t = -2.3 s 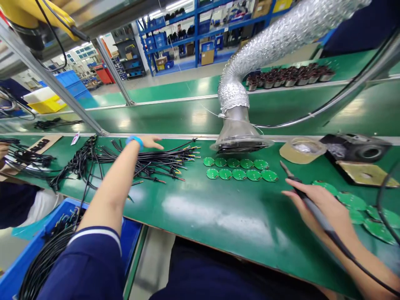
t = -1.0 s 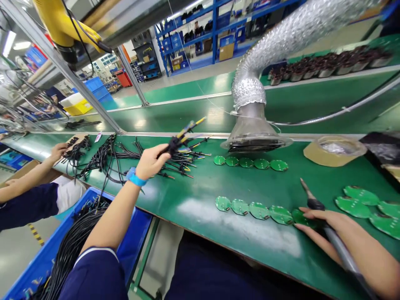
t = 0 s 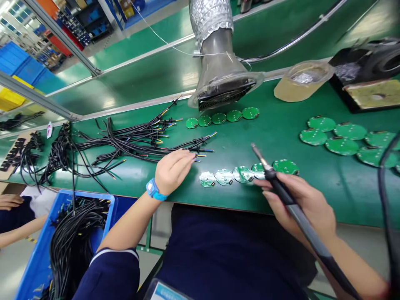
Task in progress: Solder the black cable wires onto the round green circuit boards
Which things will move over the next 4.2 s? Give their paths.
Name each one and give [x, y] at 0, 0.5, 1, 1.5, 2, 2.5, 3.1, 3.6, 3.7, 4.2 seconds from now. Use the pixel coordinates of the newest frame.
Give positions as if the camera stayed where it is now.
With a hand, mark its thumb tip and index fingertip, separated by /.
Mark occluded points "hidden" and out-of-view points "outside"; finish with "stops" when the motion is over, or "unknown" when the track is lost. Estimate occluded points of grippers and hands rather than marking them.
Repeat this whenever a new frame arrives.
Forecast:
soldering iron: [291, 204] [277, 229] [271, 231] [260, 231] [251, 237] [272, 188] [273, 190] [283, 189] [287, 189] [314, 211]
black cable: [141, 156] [150, 164] [149, 164] [149, 164] [149, 166] [149, 164] [150, 163] [150, 164] [149, 163] [157, 170]
black cable: [145, 154] [145, 154] [145, 154] [145, 154] [145, 154] [145, 154] [145, 154] [145, 154] [145, 154] [155, 152]
left hand: [194, 164]/[199, 159] [207, 184]/[206, 187] [206, 184]/[206, 186] [206, 184]/[206, 186] [205, 183]/[204, 188] [207, 183]/[208, 184] [207, 182]/[207, 184] [207, 183]/[204, 176] [206, 177]/[201, 168] [202, 161]/[202, 160]
right hand: [265, 191]/[266, 180] [244, 208]/[243, 205] [239, 210]/[238, 205] [232, 207]/[230, 205] [228, 212]/[228, 208] [246, 184]/[246, 183] [243, 186]/[242, 184] [260, 184]/[260, 181] [265, 183]/[265, 180] [276, 194]/[281, 192]

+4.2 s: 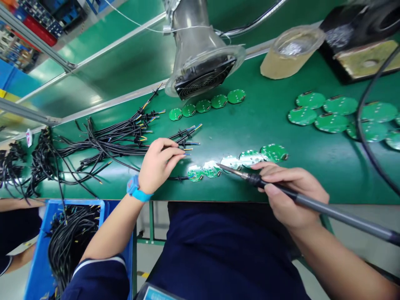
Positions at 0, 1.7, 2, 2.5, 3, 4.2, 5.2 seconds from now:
soldering iron: [300, 199] [267, 231] [264, 231] [277, 215] [272, 219] [335, 214] [313, 222]
black cable: [132, 153] [145, 163] [144, 164] [145, 164] [145, 164] [152, 164] [152, 164]
black cable: [141, 154] [141, 154] [141, 154] [141, 154] [141, 154] [153, 163] [156, 159]
left hand: [185, 157]/[186, 155] [211, 173]/[208, 180] [210, 172]/[208, 180] [210, 172]/[208, 179] [206, 170]/[207, 178] [224, 163]/[223, 163] [230, 170]/[227, 175]
right hand: [262, 184]/[266, 182] [235, 199]/[237, 202] [234, 201]/[235, 204] [244, 193]/[245, 193] [240, 196]/[241, 197] [297, 193]/[306, 195] [275, 200]/[276, 203]

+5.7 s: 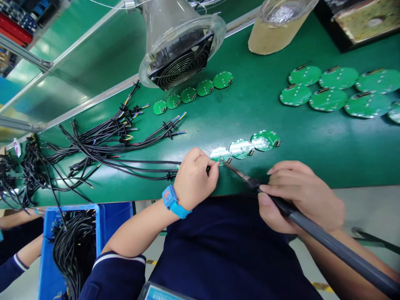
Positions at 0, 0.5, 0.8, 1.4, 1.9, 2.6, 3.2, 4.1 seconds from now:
soldering iron: [302, 215] [302, 216] [297, 206] [292, 209] [312, 202] [343, 202] [354, 208] [327, 218]
black cable: [138, 161] [138, 162] [138, 161] [137, 161] [135, 161] [153, 160] stops
black cable: [122, 148] [122, 148] [122, 148] [122, 148] [122, 148] [123, 145] [156, 153] [157, 152]
left hand: [217, 163]/[214, 170] [216, 161]/[214, 169] [214, 160]/[215, 167] [212, 158]/[213, 167] [211, 157]/[211, 167] [190, 116]/[190, 119] [239, 153]/[236, 162] [238, 152]/[235, 162]

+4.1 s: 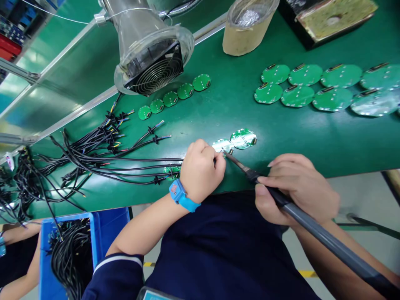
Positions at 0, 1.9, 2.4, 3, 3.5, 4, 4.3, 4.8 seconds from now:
soldering iron: [294, 211] hidden [365, 194] [357, 197] [356, 199] [346, 193] [347, 188] [359, 184]
black cable: [138, 160] [145, 157] stops
black cable: [112, 155] [103, 157] [154, 150] stops
left hand: [219, 153]/[217, 163] [155, 124]/[156, 123] [243, 145]/[238, 153] [244, 144]/[239, 154] [243, 144]/[238, 154] [241, 144]/[235, 153] [240, 144]/[236, 153] [236, 145]/[234, 151]

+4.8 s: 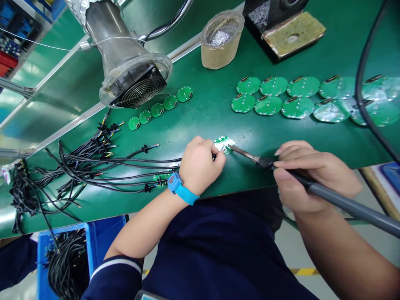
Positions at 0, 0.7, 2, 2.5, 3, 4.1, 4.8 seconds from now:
soldering iron: [312, 187] [306, 182] hidden [246, 167] [226, 139] [216, 188] [212, 195]
strip of round green circuit boards: [221, 144] [221, 144] [194, 180] [186, 190] stops
strip of round green circuit boards: [157, 109] [157, 109] [157, 109] [158, 113] [192, 129] [176, 148] [176, 148]
black cable: [106, 188] [106, 188] [97, 198] [105, 198] stops
black cable: [115, 184] [115, 184] [106, 197] [108, 199] stops
black cable: [124, 178] [124, 178] [107, 204] [94, 212] stops
black cable: [135, 167] [135, 167] [126, 201] [103, 209] stops
black cable: [144, 161] [146, 160] [136, 197] [116, 206] stops
black cable: [111, 163] [111, 163] [111, 163] [111, 163] [112, 173] [119, 180] [119, 180]
left hand: [218, 152]/[216, 159] [219, 152]/[216, 157] [141, 208]/[133, 190] [150, 124]/[151, 118] [154, 154]/[155, 147] [164, 171]/[167, 180] [163, 171]/[167, 177]

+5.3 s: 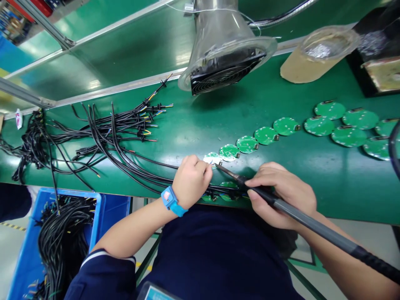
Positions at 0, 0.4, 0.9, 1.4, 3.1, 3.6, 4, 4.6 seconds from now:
soldering iron: [284, 208] [276, 209] [289, 166] [276, 161] [292, 154] [303, 154] [320, 150] [331, 158]
black cable: [148, 160] [148, 161] [142, 167] [143, 166] [153, 169] stops
bunch of black cables: [125, 122] [125, 122] [125, 122] [125, 122] hidden [107, 101] [123, 128] [152, 129]
left hand: [210, 165]/[206, 173] [210, 165]/[206, 173] [200, 166]/[199, 170] [198, 162]/[197, 164] unknown
right hand: [249, 190]/[247, 187] [244, 192]/[241, 187] [253, 164]/[253, 155] [242, 162]/[242, 156] [266, 154]/[273, 145] [272, 150]/[278, 142] [283, 141]/[296, 134] [290, 145]/[302, 138]

